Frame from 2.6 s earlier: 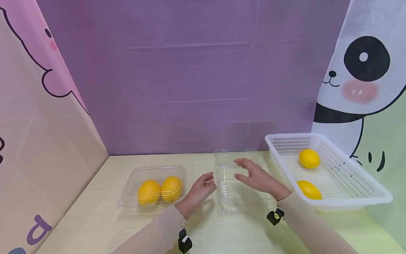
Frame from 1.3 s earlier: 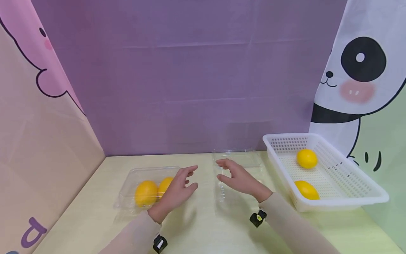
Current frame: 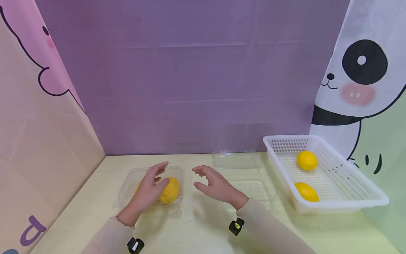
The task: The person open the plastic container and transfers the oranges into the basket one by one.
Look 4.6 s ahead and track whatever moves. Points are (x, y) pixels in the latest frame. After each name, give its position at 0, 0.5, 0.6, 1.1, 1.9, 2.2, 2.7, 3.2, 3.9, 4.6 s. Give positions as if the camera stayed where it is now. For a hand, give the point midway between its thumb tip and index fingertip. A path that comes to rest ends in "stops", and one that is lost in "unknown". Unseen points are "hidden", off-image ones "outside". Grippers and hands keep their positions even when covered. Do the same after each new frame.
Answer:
clear plastic clamshell container: (151, 188) (151, 188) (151, 188) (151, 188) (151, 188) (153, 188) (153, 188) (157, 188) (161, 188) (163, 187)
orange: (169, 190) (169, 190) (169, 190) (169, 190) (169, 190) (169, 190) (169, 189) (172, 189) (176, 190) (178, 190)
left hand: (164, 169) (149, 168) (146, 168) (135, 170) (126, 174) (126, 175) unknown
right hand: (189, 175) (183, 181) (182, 182) (178, 186) (173, 189) (171, 189) (171, 188) (174, 189) (179, 189) (180, 189)

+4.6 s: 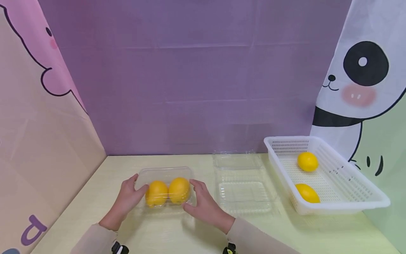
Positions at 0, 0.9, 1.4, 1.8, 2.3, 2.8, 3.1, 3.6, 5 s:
right hand: (181, 190) (183, 192) (183, 192) (183, 193) (183, 196) stops

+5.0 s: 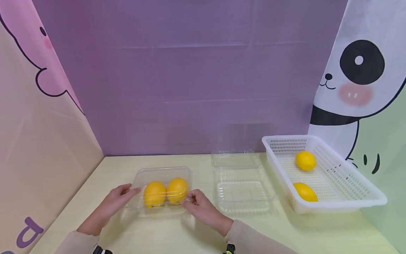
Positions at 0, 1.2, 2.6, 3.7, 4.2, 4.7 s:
left hand: (132, 184) (131, 197) (130, 201) (134, 191) (140, 190) (140, 189)

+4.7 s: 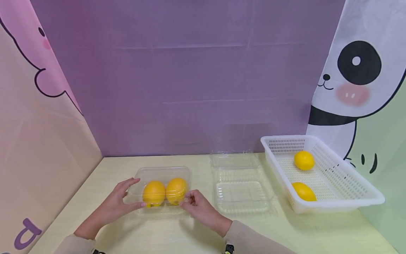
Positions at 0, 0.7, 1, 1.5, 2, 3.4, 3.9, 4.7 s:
clear plastic clamshell container: (160, 188) (160, 188) (161, 188) (162, 188) (161, 187) (163, 182) (163, 179) (163, 178)
left hand: (139, 189) (138, 187) (138, 184) (137, 177) (136, 170) (133, 150) (131, 144) (131, 141)
right hand: (178, 199) (178, 197) (179, 196) (180, 194) (181, 192) stops

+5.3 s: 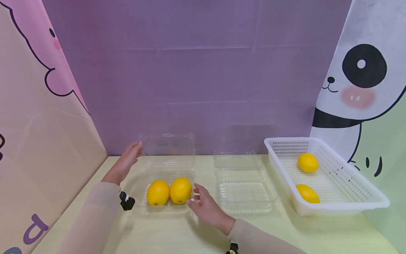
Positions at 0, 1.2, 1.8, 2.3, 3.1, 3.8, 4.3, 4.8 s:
left hand: (137, 142) (146, 149) (147, 152) (147, 158) (145, 164) (139, 170) (138, 172) (137, 175)

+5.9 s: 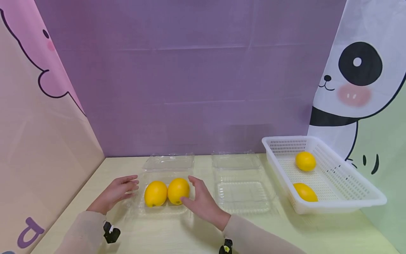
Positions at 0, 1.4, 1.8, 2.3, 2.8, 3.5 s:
right hand: (180, 185) (171, 184) (170, 185) stops

